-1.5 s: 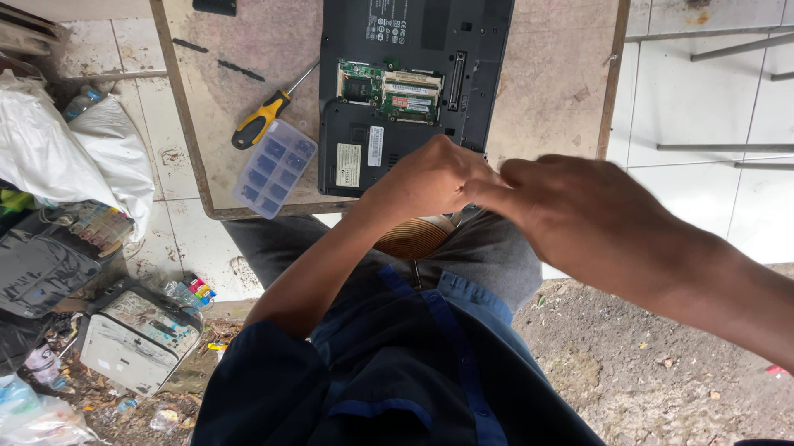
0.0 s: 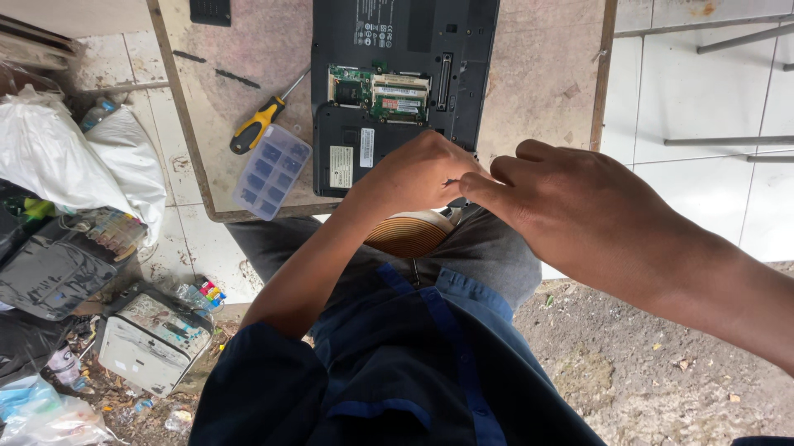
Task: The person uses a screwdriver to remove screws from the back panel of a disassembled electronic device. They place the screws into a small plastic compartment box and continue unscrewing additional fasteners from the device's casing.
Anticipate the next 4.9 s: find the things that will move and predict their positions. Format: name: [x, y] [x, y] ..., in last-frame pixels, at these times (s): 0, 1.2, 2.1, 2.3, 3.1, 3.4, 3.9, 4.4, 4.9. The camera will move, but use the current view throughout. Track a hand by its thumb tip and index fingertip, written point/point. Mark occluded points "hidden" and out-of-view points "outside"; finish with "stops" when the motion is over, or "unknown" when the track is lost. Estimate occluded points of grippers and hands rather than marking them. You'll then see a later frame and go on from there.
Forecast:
small yellow and black screwdriver: [457, 182] [518, 182] [552, 170] [555, 167] [506, 179] [513, 175] [525, 170] [521, 173] [517, 175]
left hand: [474, 182]/[474, 187] [457, 212]/[491, 150] [459, 206]/[503, 143] [462, 199]/[501, 136] [469, 203]/[496, 138] [485, 173]/[499, 178] [495, 167]/[510, 166] [496, 174]/[514, 172] [490, 178]/[514, 172]
right hand: [534, 200]/[464, 180] [506, 200]/[513, 187] [544, 186]/[553, 170] [545, 184]/[556, 171] [497, 187]/[515, 182] [534, 181]/[492, 179] [515, 188]/[514, 163] [533, 200]/[513, 181] [535, 182]/[530, 135]

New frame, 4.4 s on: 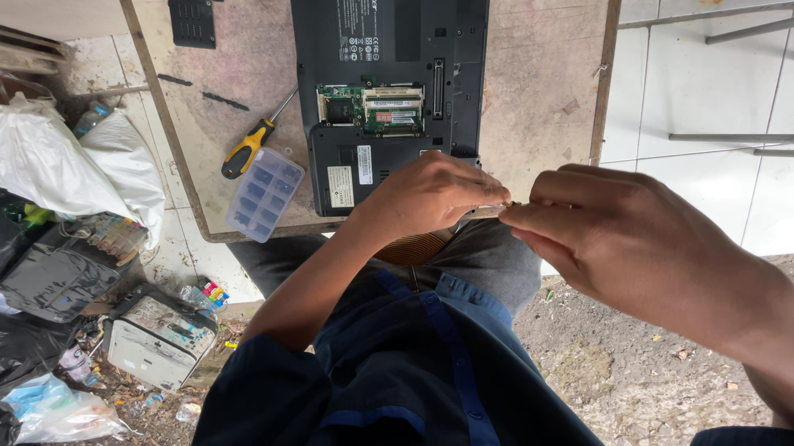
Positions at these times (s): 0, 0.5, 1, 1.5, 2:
small yellow and black screwdriver: [515, 206] [511, 210] [517, 209] [512, 223] [516, 217]
left hand: [490, 200]/[509, 200] [484, 202]/[509, 199] [487, 196]/[512, 194] [471, 197]/[510, 211] [478, 201]/[510, 204]
right hand: [525, 242]/[505, 222] [527, 231]/[522, 183] [518, 238]/[517, 212] [513, 272]/[510, 239] [537, 254]/[512, 237]

